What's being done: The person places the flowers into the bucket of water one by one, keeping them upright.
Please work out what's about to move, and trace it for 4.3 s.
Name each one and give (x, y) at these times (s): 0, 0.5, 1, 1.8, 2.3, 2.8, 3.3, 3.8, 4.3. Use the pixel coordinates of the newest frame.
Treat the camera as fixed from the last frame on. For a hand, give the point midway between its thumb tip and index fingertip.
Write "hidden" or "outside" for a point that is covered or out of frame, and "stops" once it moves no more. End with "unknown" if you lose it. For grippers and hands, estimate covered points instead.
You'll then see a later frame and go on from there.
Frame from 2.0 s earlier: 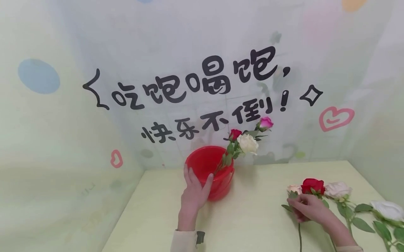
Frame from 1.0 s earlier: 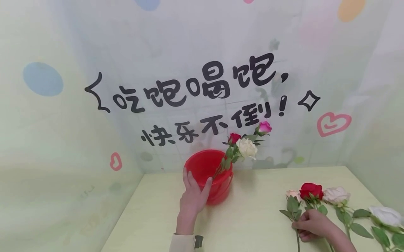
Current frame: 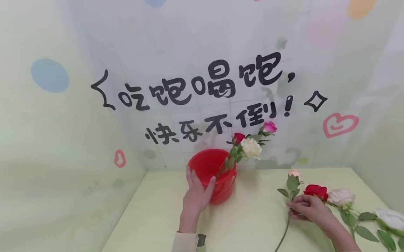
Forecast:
small peach rose: (293, 181) (287, 147) (279, 113) (262, 104) (248, 109) (239, 118) (231, 127) (230, 134) (231, 135)
right hand: (283, 204) (272, 169) (258, 138) (246, 127) (236, 131) (229, 139) (222, 148) (222, 154) (222, 156)

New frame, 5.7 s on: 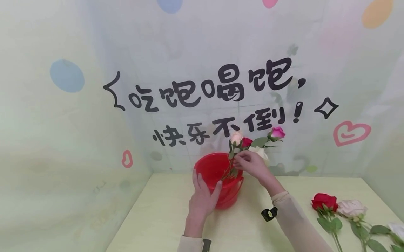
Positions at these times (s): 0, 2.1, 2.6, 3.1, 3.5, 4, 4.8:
large red rose: (325, 206) (325, 206) (327, 207) (322, 202) (325, 193) (330, 172) (300, 129)

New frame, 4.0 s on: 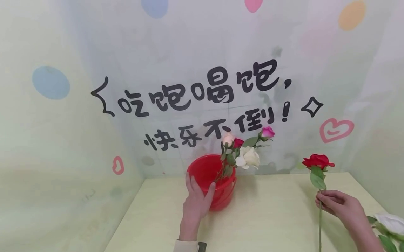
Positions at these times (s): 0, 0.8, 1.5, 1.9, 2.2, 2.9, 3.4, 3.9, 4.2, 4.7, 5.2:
large red rose: (318, 169) (287, 127) (268, 102) (256, 109) (245, 117) (231, 132) (232, 136) (232, 137) (233, 140) stops
right hand: (310, 196) (274, 156) (248, 129) (237, 132) (228, 141) (220, 154) (221, 157) (229, 153) (230, 154) (236, 155) (250, 161)

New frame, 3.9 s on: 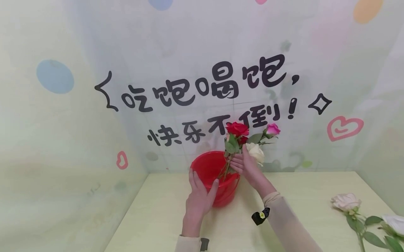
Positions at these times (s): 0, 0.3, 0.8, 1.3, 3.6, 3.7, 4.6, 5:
large pale pink rose: (348, 207) (348, 207) (348, 207) (348, 207) hidden hidden hidden (330, 163)
right hand: (233, 151) (234, 152) (240, 153) (255, 158) unknown

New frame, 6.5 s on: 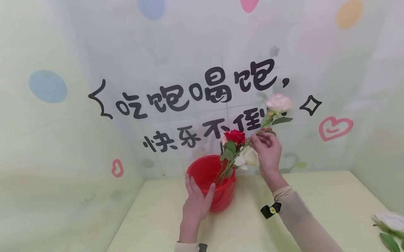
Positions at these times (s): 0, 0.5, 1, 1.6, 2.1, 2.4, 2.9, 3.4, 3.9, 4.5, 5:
large pale pink rose: (276, 111) (253, 122) (247, 127) (246, 133) (246, 139) (247, 140) (248, 140) (250, 143) stops
right hand: (249, 134) (235, 147) (232, 152) (230, 156) (229, 162) (230, 163) (231, 165) (230, 168) (232, 171) (237, 185) (257, 197)

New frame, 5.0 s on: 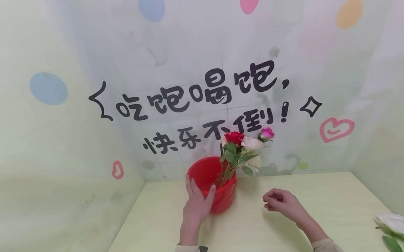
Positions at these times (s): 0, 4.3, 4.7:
large white rose: (392, 228) (334, 183) (317, 168)
right hand: (258, 199) (334, 219) (316, 200)

